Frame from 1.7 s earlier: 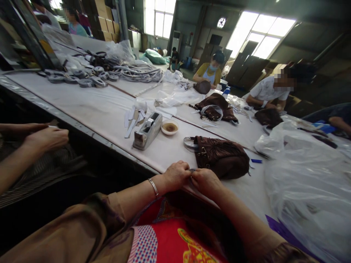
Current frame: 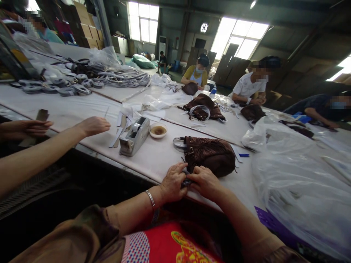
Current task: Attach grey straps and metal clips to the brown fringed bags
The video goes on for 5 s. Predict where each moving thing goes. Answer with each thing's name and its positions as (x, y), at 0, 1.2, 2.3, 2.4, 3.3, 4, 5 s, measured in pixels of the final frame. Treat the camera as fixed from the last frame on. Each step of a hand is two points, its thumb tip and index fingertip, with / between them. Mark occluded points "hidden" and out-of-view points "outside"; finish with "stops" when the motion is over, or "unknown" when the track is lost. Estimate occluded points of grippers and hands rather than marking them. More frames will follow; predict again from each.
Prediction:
left hand: (186, 188)/(187, 180) (189, 188)/(186, 182) (192, 187)/(189, 182) (193, 186)/(189, 182) (188, 190)/(186, 177) (191, 185)/(192, 178) (183, 180)/(183, 180)
right hand: (191, 185)/(188, 181) (195, 185)/(194, 186) (200, 183)/(200, 184) (200, 183)/(200, 184) (191, 183)/(192, 184) (194, 182)/(189, 181) (190, 183)/(186, 184)

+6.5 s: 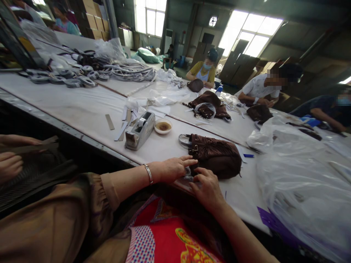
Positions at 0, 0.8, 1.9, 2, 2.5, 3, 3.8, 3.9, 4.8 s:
left hand: (179, 176)/(181, 176) (180, 175)/(181, 178) (181, 176)/(183, 177) (182, 178)/(183, 177) (183, 178)/(185, 178) (182, 180)/(182, 177) (187, 177)/(189, 178) (188, 177)/(190, 177) (189, 177)/(190, 175)
right hand: (193, 182)/(193, 182) (199, 178)/(195, 178) (195, 180)/(191, 175) (191, 182)/(187, 175) (193, 182)/(186, 173) (184, 180)/(186, 180) (247, 172)/(243, 168) (250, 169)/(248, 166) unknown

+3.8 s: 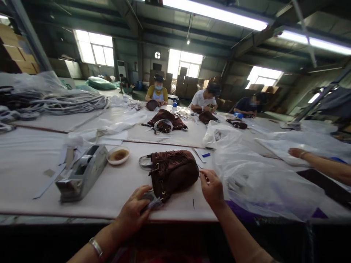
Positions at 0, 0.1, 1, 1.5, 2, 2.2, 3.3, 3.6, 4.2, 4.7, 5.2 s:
grey strap loop: (153, 200) (153, 200) (154, 199) (154, 199) (154, 200) (154, 200) (160, 196) (161, 199) (162, 201) (163, 202) (160, 206)
thin cardboard strip: hidden hidden hidden (198, 159) (197, 159) (197, 158) (181, 201) (170, 231) (162, 211) (156, 198) (160, 219)
left hand: (149, 207)/(152, 207) (150, 207)/(153, 206) (152, 206)/(153, 203) (151, 206)/(152, 204) (151, 206)/(152, 204) (150, 206)/(152, 204) (159, 203)/(154, 209) (160, 204)/(158, 206) unknown
right hand: (200, 175)/(198, 173) (206, 170)/(205, 168) unknown

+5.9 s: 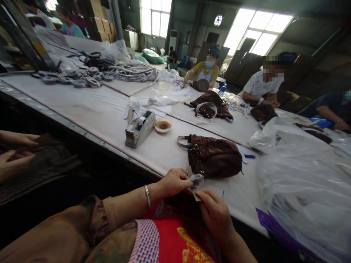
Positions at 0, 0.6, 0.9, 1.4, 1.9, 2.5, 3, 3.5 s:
grey strap loop: (196, 180) (190, 183) (195, 183) (190, 178) (187, 178) (187, 180) (185, 179) (185, 177)
thin cardboard strip: (194, 188) (190, 180) (192, 179) (188, 176) (187, 178) (186, 178) stops
right hand: (202, 201)/(194, 194) (194, 179)/(191, 181) (206, 171)/(204, 175) (194, 176)/(190, 174) (190, 186)/(189, 186) (189, 184)/(190, 186) (188, 180)/(190, 184) (192, 185)/(184, 177)

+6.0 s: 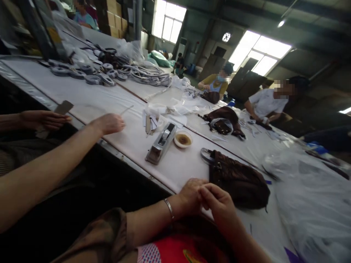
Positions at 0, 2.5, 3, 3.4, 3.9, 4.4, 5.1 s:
grey strap loop: hidden hidden hidden hidden (230, 212) (235, 215) (241, 217)
thin cardboard strip: hidden hidden hidden hidden (228, 222) (233, 224) (241, 218)

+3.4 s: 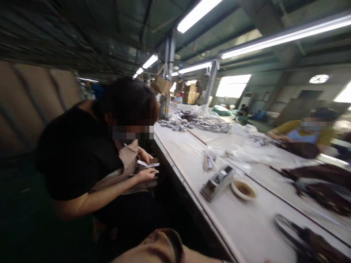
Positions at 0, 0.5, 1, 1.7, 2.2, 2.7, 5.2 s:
brown fringed bag: (324, 248) (324, 248) (324, 248) (324, 248) (324, 248) outside outside
left hand: (220, 222)/(210, 219) outside outside outside outside outside outside

